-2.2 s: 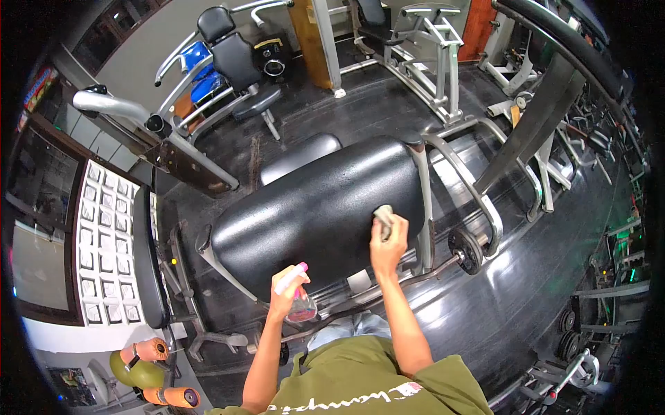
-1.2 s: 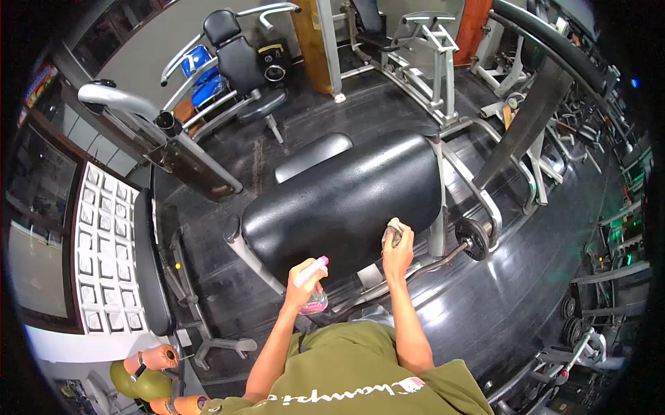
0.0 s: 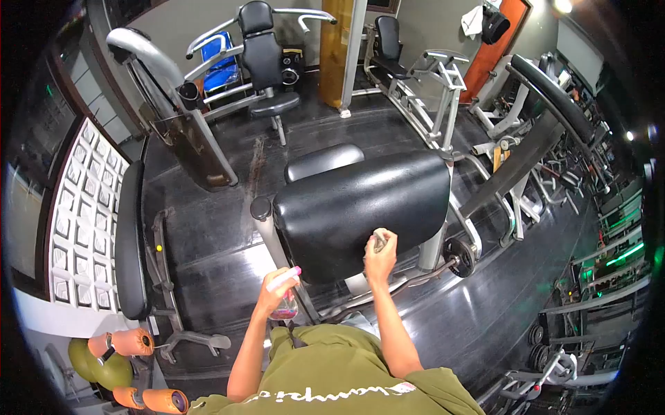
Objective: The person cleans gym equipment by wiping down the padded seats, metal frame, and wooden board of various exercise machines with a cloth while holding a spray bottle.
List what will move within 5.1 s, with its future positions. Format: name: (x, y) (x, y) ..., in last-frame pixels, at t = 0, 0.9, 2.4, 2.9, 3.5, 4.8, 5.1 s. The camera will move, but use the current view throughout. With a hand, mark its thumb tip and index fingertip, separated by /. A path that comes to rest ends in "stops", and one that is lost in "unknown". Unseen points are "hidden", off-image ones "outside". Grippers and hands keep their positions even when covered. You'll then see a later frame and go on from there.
clear spray bottle with pink nozzle: (285, 297) (271, 324) (247, 331) (239, 337) (252, 340) (272, 337) (277, 338)
beige cleaning cloth: (379, 241) (317, 270) (303, 258) (298, 258) (320, 274) (335, 270) (366, 251)
left hand: (296, 276)/(296, 280) (276, 305)/(278, 306) (254, 312)/(256, 314) (244, 317)/(246, 319) (260, 324)/(262, 324) (281, 319)/(283, 323) (284, 322)/(286, 323)
right hand: (372, 236)/(381, 231) (314, 276)/(316, 265) (295, 258)/(287, 248) (295, 257)/(285, 250) (328, 279)/(314, 270) (330, 275)/(336, 265) (359, 250)/(368, 246)

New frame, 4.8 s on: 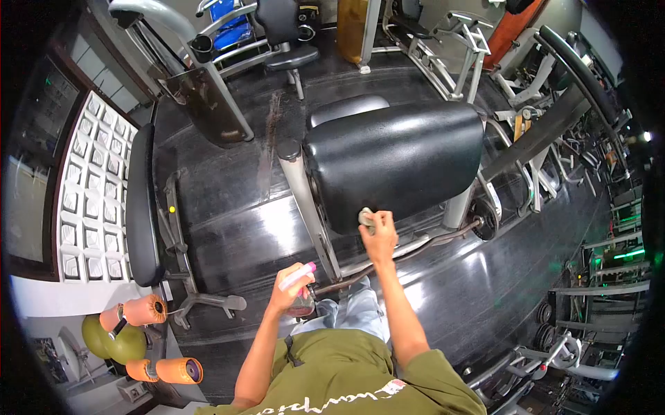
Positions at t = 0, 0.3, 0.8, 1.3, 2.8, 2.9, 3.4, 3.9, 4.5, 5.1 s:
clear spray bottle with pink nozzle: (299, 294) (304, 294) (330, 267) (382, 228) (435, 187) stops
beige cleaning cloth: (367, 219) (400, 200) (424, 198) (436, 194) (458, 183) (471, 179) (475, 183) (470, 183) (453, 204) (463, 187)
left hand: (310, 273)/(311, 277) (313, 276)/(313, 277) (340, 247)/(338, 250) (393, 210)/(391, 215) (446, 174)/(442, 177) stops
right hand: (361, 225)/(368, 214) (393, 199)/(403, 195) (416, 198)/(425, 193) (432, 198)/(437, 190) (455, 188)/(461, 181) (469, 180)/(473, 174) (473, 181)/(476, 176) (473, 175)/(472, 173) (457, 194)/(457, 196) (462, 185)/(466, 182)

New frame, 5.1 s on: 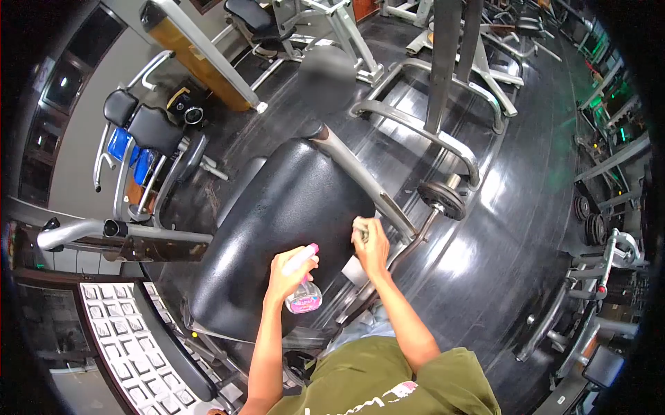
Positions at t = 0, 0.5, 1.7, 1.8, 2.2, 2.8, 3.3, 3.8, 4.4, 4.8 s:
clear spray bottle with pink nozzle: (302, 282) (302, 284) (302, 286) (302, 286) (303, 286) (304, 291) (300, 334) (313, 333) (280, 364) (277, 372)
beige cleaning cloth: (359, 230) (349, 257) (356, 261) (348, 272) (362, 255) (359, 259) (353, 248) (365, 303) (318, 303) (316, 309)
left hand: (314, 257)/(316, 256) (316, 256)/(316, 258) (314, 257)/(316, 258) (314, 257)/(316, 259) (313, 256)/(317, 256) (315, 260)/(316, 261) (309, 308)/(304, 313) (317, 308)/(312, 313) (274, 345)/(280, 343) (271, 355)/(277, 354)
right hand: (357, 229)/(360, 220) (347, 254)/(353, 245) (353, 252)/(361, 249) (347, 260)/(355, 257) (366, 236)/(372, 234) (361, 240)/(367, 237) (349, 246)/(355, 239) (360, 295)/(364, 285) (316, 299)/(321, 292) (312, 301)/(320, 297)

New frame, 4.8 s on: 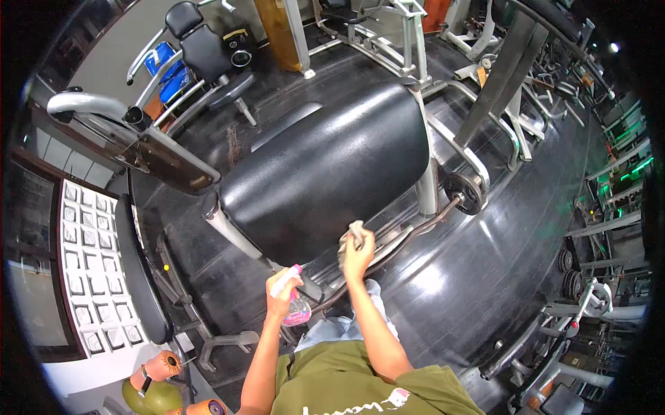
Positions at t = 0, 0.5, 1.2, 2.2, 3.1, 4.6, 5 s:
clear spray bottle with pink nozzle: (294, 299) (287, 311) (270, 327) (264, 317) (261, 330) (269, 329) (305, 318)
beige cleaning cloth: (352, 240) (340, 255) (325, 246) (297, 267) (289, 265) (301, 293) (390, 293)
left hand: (296, 275)/(300, 278) (290, 290)/(295, 291) (269, 307)/(273, 309) (265, 298)/(269, 300) (257, 311)/(263, 312) (265, 309)/(271, 310) (307, 294)/(312, 295)
right hand: (351, 230)/(359, 228) (350, 236)/(355, 233) (322, 245)/(329, 236) (294, 269)/(298, 260) (292, 272)/(273, 264) (301, 273)/(295, 272) (396, 273)/(386, 267)

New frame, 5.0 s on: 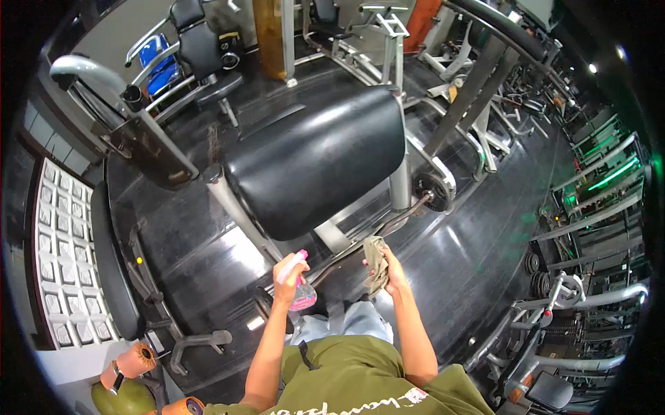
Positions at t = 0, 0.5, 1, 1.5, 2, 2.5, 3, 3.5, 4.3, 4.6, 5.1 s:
clear spray bottle with pink nozzle: (299, 284) (388, 260) (435, 221) (403, 134) (383, 114) (385, 105) (385, 101) (385, 104) (402, 140) (399, 155) (396, 156)
beige cleaning cloth: (375, 264) (442, 247) (464, 206) (450, 153) (430, 114) (391, 87) (397, 88) (389, 85) (398, 115) (401, 125) (403, 131)
left hand: (301, 259)/(306, 262) (396, 231)/(395, 231) (436, 192)/(434, 196) (403, 102)/(401, 109) (387, 84)/(386, 93) (380, 82)/(382, 89) (379, 82)/(383, 92) (379, 84)/(382, 90) (400, 119)/(400, 125) (403, 139)/(402, 147) (399, 144)/(398, 152)
right hand: (381, 244)/(370, 241) (454, 231)/(442, 224) (466, 191)/(459, 184) (447, 147)/(442, 139) (425, 108)/(418, 102) (391, 86)/(382, 84) (398, 89)/(389, 89) (389, 86)/(382, 83) (397, 122)/(394, 107) (400, 131)/(399, 116) (402, 136)/(400, 121)

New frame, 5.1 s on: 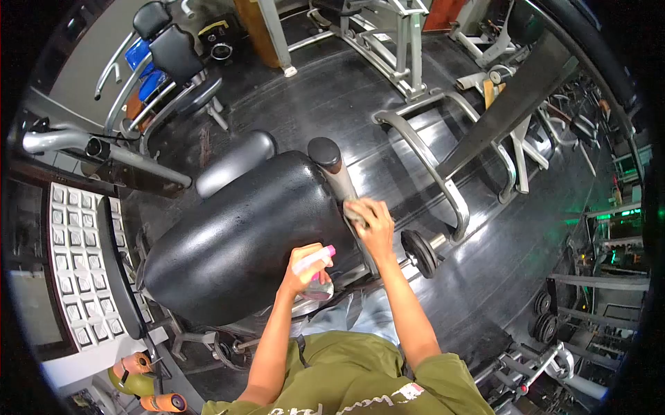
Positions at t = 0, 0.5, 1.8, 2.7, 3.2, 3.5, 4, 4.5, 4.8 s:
clear spray bottle with pink nozzle: (317, 276) (318, 277) (333, 297) (321, 304) (316, 302) (314, 296) (321, 290) stops
beige cleaning cloth: (354, 214) (361, 226) (358, 252) (353, 254) (356, 261) (357, 257) (362, 259) (360, 264) (353, 266)
left hand: (326, 257)/(327, 263) (328, 254)/(328, 261) (339, 291)/(338, 292) (320, 292)/(324, 294) (316, 290)/(319, 293) (316, 284)/(318, 288) (325, 282)/(326, 284) stops
right hand: (356, 217)/(350, 201) (362, 231)/(356, 215) (352, 259)/(357, 252) (348, 255)/(353, 247) (352, 259)/(360, 256) (352, 258)/(361, 255) (356, 259)/(366, 257) (357, 261)/(367, 261) (368, 265)/(371, 265)

